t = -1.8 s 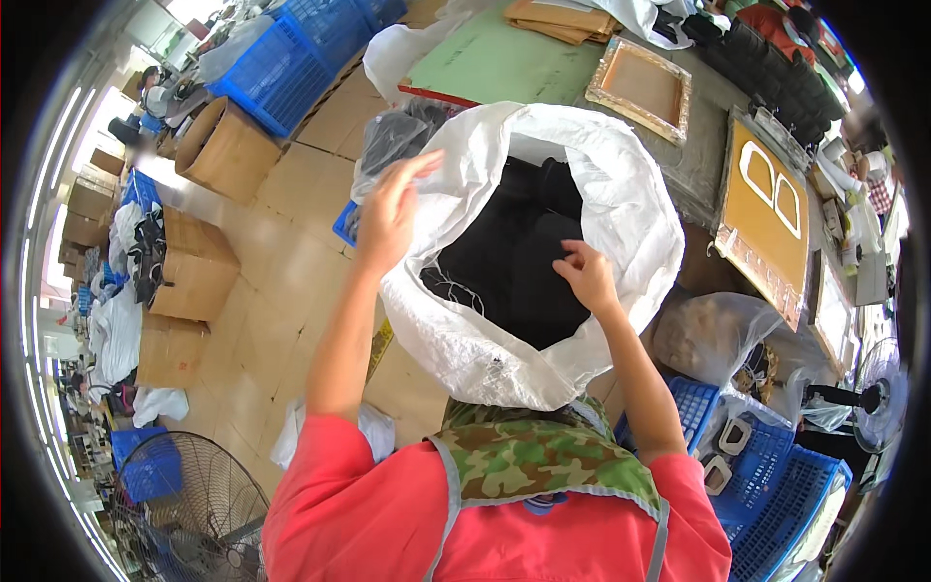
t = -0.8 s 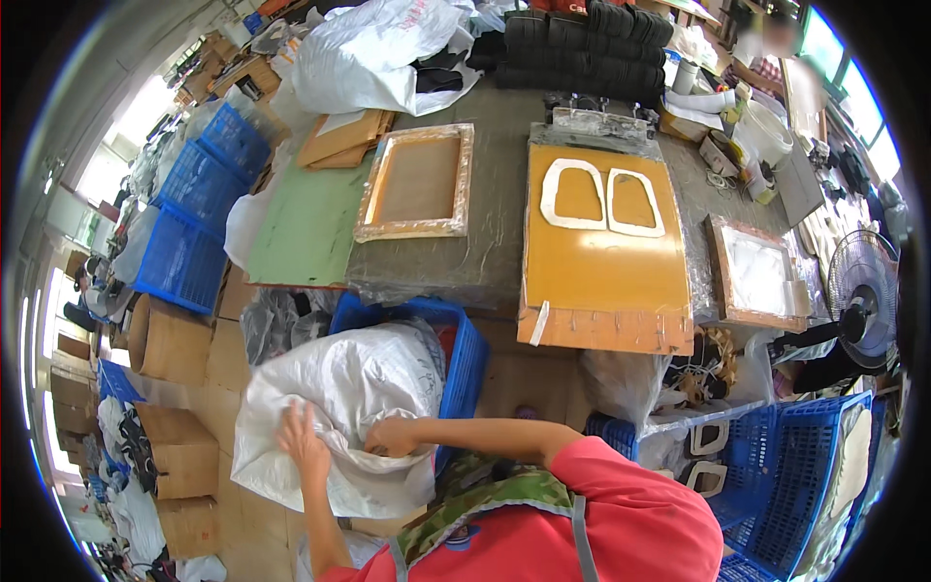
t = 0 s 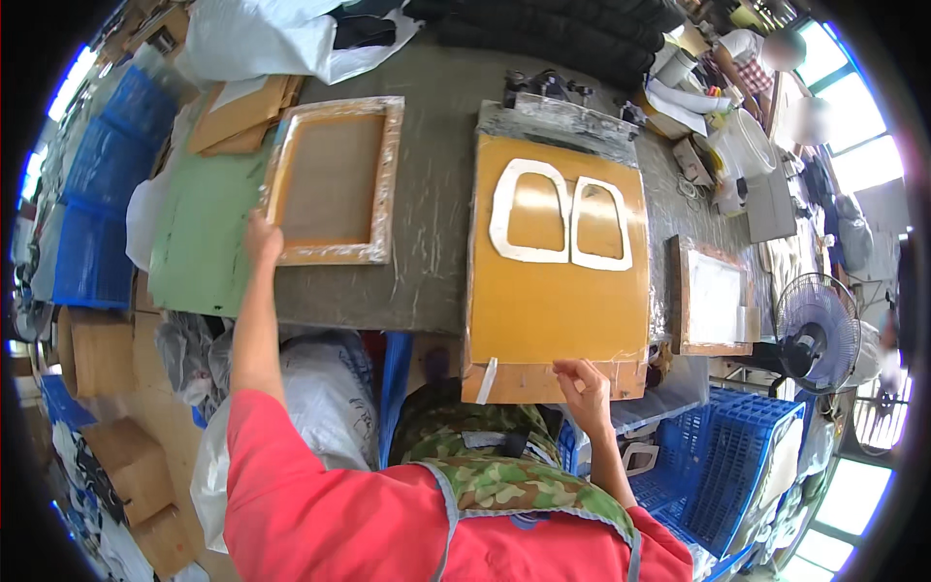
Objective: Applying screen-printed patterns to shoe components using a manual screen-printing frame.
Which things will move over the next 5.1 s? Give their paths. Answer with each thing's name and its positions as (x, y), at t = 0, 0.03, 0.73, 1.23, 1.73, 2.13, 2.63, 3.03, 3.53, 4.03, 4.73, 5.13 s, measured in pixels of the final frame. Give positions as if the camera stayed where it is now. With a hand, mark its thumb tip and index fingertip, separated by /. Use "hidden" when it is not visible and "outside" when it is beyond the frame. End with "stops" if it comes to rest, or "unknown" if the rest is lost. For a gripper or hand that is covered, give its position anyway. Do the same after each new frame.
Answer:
wooden screen frame with orange mesh: (332, 180) (300, 180) (458, 199) (564, 244) (565, 187) (575, 141) (550, 199) (547, 202) stops
black star clamp knob: (585, 90) (585, 90) (585, 90) (585, 90) (585, 90) (585, 90) (585, 90) (585, 90) (585, 90) (604, 135) stops
left hand: (249, 221)/(234, 213) (233, 225)/(220, 217) (442, 336)/(377, 318) (437, 247)/(437, 231) (487, 189)/(481, 150) (492, 85)/(495, 91) (497, 168)/(504, 126) (484, 134)/(517, 106) (505, 128)/(513, 106) (502, 128)/(512, 104) (496, 129)/(517, 104) (494, 127)/(516, 102)
right hand: (560, 370)/(557, 361) (561, 371)/(557, 362) (523, 329)/(512, 305) (647, 303)/(642, 287) (661, 219)/(663, 193) (669, 165)/(663, 165) (634, 219)/(648, 185) (629, 140)/(630, 127) (608, 134)/(612, 124) (610, 132)/(614, 125) (608, 131)/(618, 125) (605, 125)/(617, 119)

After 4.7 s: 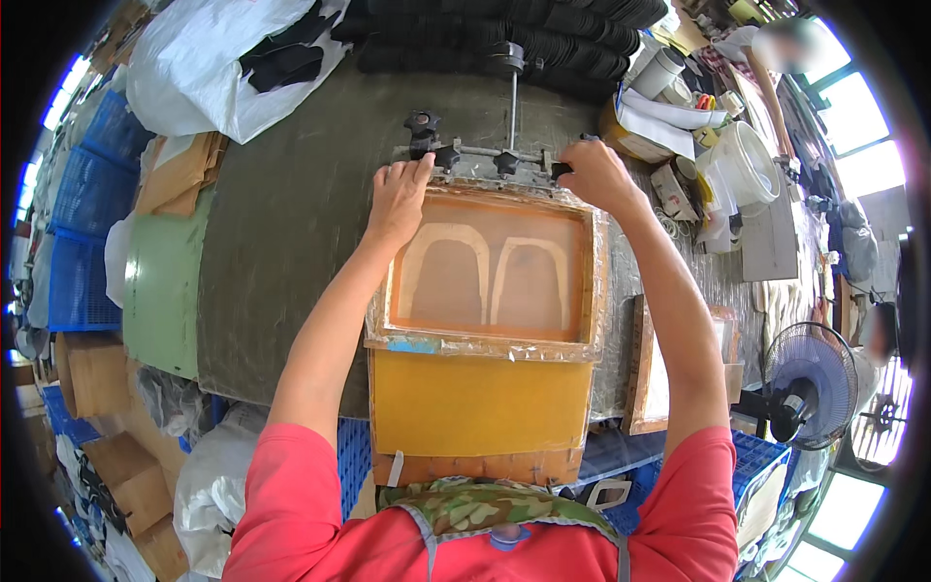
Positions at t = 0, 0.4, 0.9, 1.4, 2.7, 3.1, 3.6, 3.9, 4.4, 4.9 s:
black star clamp knob: (561, 170) (560, 169) (554, 170) (566, 168) (539, 159) (532, 163) (520, 163) (524, 163) (546, 175) (560, 167)
left hand: (410, 188)/(430, 155) (407, 187)/(428, 153) (400, 192)/(419, 159) (416, 182)/(429, 153) (399, 188)/(403, 159) (402, 189)/(404, 163) (399, 190)/(399, 167) (404, 190)/(405, 163) (413, 194)/(419, 160) (415, 186)/(427, 155)
right hand: (544, 178)/(563, 165) (537, 172)/(559, 158) (536, 182)/(573, 181) (540, 171)/(560, 158) (539, 170)/(545, 156) (529, 162)/(537, 157) (532, 173)/(535, 165) (527, 188)/(545, 170) (567, 182)/(565, 173) (485, 168)/(511, 163)

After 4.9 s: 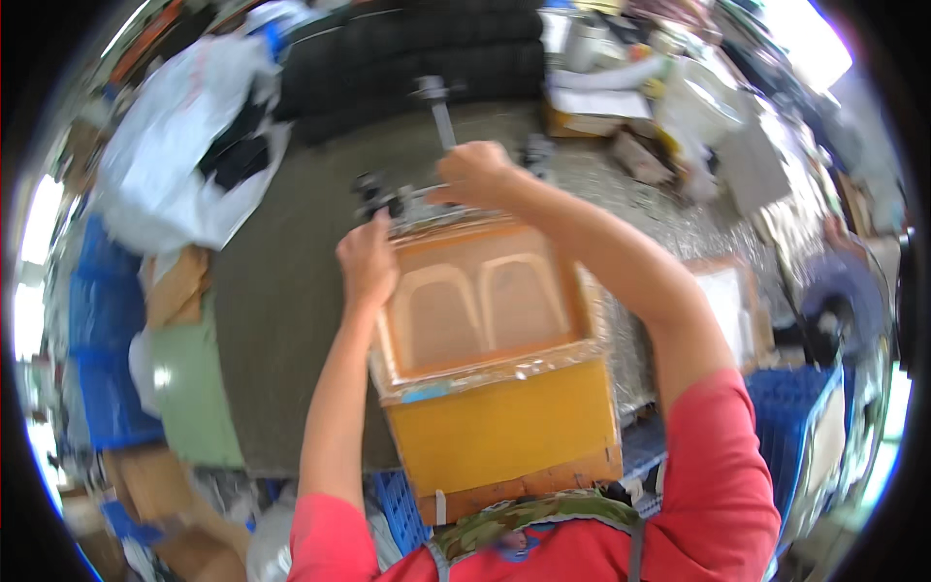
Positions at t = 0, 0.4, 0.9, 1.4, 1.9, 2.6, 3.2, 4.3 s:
wooden screen frame with orange mesh: (483, 301) (471, 310) (467, 314) (468, 315) (469, 310) (470, 300) (472, 300) (464, 305)
black star clamp knob: (391, 205) (391, 205) (391, 205) (391, 205) (391, 205) (391, 205) (391, 205) (366, 215)
left hand: (381, 242)/(381, 211) (371, 248)/(365, 218) (365, 252)/(359, 224) (368, 251)/(362, 223) (351, 253)/(363, 223) (371, 259)/(378, 213) (374, 255)/(380, 211) (369, 260)/(371, 218)
right hand: (435, 206)/(458, 191) (423, 198)/(432, 183) (416, 207)/(430, 183) (420, 213)/(432, 187) (415, 210)/(437, 186) (435, 196)/(451, 184) (428, 203)/(446, 183) (348, 232)/(377, 221)

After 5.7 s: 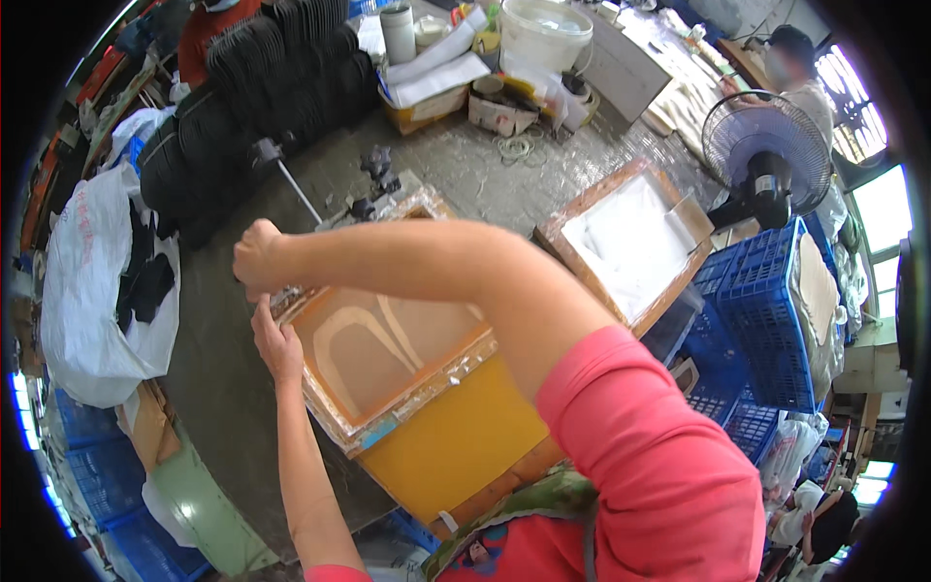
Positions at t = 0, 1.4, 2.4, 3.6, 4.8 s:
right hand: (264, 294)/(259, 279) (271, 294)/(273, 282) (276, 291)/(274, 267) (281, 291)/(281, 275) (283, 296)/(269, 286)

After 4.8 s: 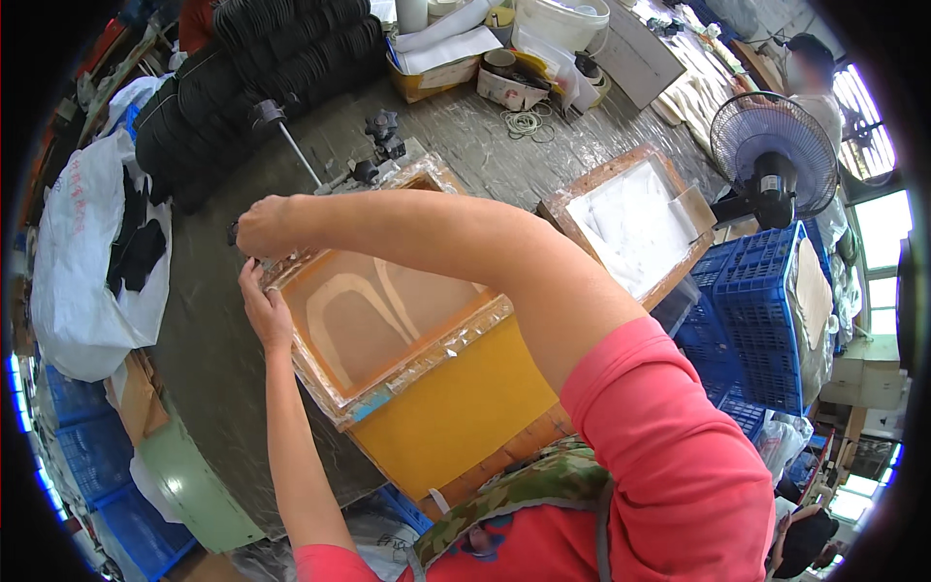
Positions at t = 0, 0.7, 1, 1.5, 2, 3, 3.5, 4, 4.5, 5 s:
black star clamp knob: (259, 247) (262, 248) (278, 241) (278, 241) (278, 241) (278, 241) (278, 241) (271, 247) (271, 239) (268, 249)
right hand: (277, 261)/(263, 251) (271, 247)/(268, 232) (310, 212)/(312, 199) (313, 212)/(321, 195) (320, 198)/(323, 191) (325, 215)/(325, 202) (307, 219)/(322, 197) (281, 245)/(274, 244) (272, 244)/(273, 222) (325, 216)/(309, 204)

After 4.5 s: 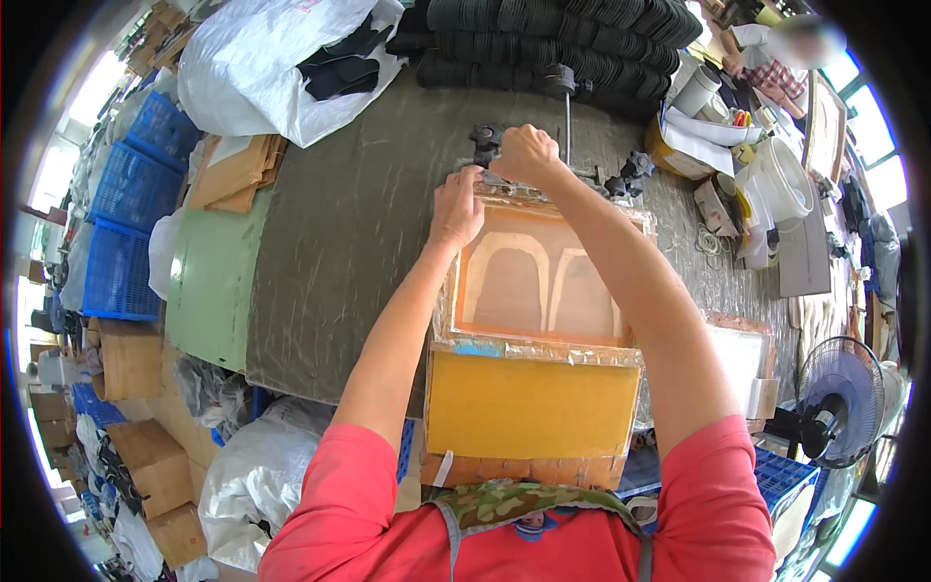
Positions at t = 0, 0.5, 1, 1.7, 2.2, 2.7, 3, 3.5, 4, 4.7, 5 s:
right hand: (498, 171)/(509, 156) (557, 190)/(551, 171) (574, 181)/(570, 168) (599, 189)/(608, 181) (592, 177)/(612, 178) (600, 194)/(615, 183) (602, 200)/(595, 182) (597, 190)/(599, 179) (594, 193)/(606, 181) (598, 179)/(599, 185) (568, 179)/(557, 168)

